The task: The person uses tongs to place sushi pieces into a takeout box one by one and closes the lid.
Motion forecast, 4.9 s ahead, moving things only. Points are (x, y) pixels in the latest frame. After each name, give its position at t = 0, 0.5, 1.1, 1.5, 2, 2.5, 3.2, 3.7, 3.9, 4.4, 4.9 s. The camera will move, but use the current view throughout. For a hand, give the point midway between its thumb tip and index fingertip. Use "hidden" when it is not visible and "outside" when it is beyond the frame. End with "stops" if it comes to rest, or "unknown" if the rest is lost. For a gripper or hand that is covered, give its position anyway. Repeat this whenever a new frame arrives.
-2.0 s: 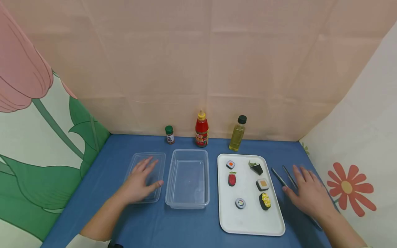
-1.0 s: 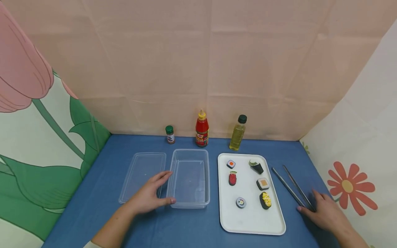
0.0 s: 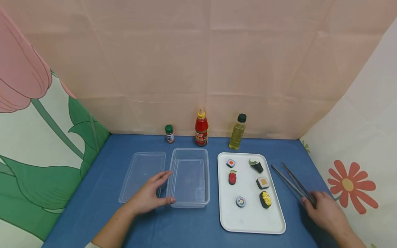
metal tongs: (295, 187) (294, 185) (292, 180) (284, 174) (271, 173) (259, 173) (253, 173) (254, 173) (253, 172) (251, 169) (246, 167)
small square sushi roll with orange-red center: (231, 163) (231, 163) (231, 163) (231, 163) (231, 163) (231, 163) (231, 163) (231, 163) (231, 163) (227, 161) (221, 157)
right hand: (304, 198) (303, 194) (300, 190) (292, 185) (278, 183) (268, 181) (262, 180) (262, 179) (262, 179) (261, 176) (256, 173)

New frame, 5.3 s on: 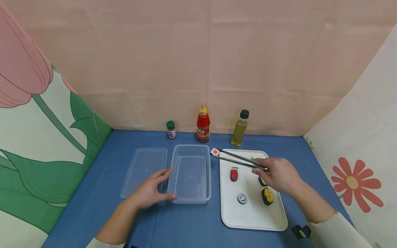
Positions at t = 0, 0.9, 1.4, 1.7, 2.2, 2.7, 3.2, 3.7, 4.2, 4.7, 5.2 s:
metal tongs: (242, 161) (221, 160) (211, 159) (206, 159) (200, 158) (199, 158) (201, 157) (206, 157) (218, 158) (232, 161) (247, 166)
small square sushi roll with orange-red center: (215, 152) (196, 155) (187, 157) (184, 158) stops
right hand: (251, 168) (230, 166) (219, 164) (214, 162) (209, 162) (207, 161) (209, 160) (218, 160) (229, 161) (243, 167) (256, 174)

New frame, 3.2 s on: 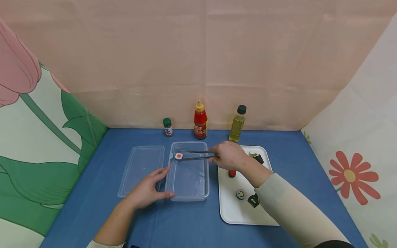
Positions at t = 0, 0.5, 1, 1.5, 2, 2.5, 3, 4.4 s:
metal tongs: (198, 155) (204, 155) (216, 155) (230, 158) (246, 163) (254, 173) (258, 181) (256, 186)
right hand: (206, 157) (216, 157) (227, 158) (241, 164) (254, 170) (264, 181) (267, 187) (265, 195)

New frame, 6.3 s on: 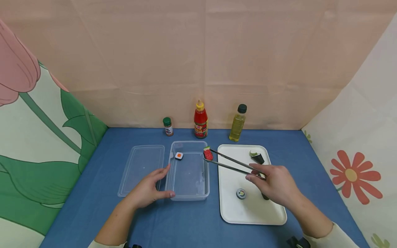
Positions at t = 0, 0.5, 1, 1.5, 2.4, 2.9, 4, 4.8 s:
metal tongs: (235, 165) (225, 165) (214, 165) (205, 167) (200, 168) (201, 168) (219, 173) (240, 177)
red roe sushi with green garnish: (208, 154) (198, 156) (190, 159) (182, 163) (179, 166) stops
right hand: (245, 172) (234, 170) (223, 170) (212, 171) (206, 171) (208, 172) (228, 178) (250, 184)

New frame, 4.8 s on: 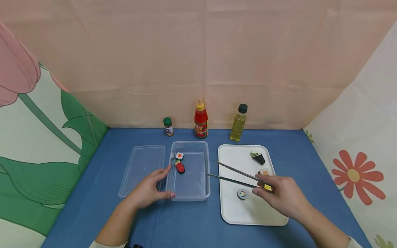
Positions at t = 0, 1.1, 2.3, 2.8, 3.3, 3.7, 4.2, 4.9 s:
metal tongs: (241, 178) (267, 194) (272, 198) (268, 192) (262, 185) (254, 180) (243, 178) (225, 175)
round white sushi roll: (242, 194) (242, 194) (240, 189) (235, 184) (228, 177) (220, 173) (209, 171) (194, 171)
right hand: (251, 185) (277, 201) (283, 205) (277, 199) (271, 192) (264, 187) (253, 183) (234, 179)

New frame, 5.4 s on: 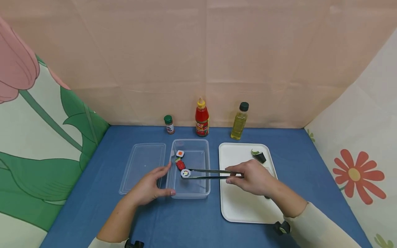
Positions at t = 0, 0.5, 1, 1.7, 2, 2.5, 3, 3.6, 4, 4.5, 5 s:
metal tongs: (213, 174) (206, 174) (201, 175) (201, 175) (204, 174) (213, 175) (222, 175) (238, 174) (253, 174) (270, 173) (279, 171)
round white sushi roll: (185, 174) (180, 176) (178, 179) stops
right hand: (223, 176) (214, 176) (209, 176) (210, 176) (214, 176) (224, 177) (232, 178) (247, 180) (262, 181) (277, 180) (285, 179)

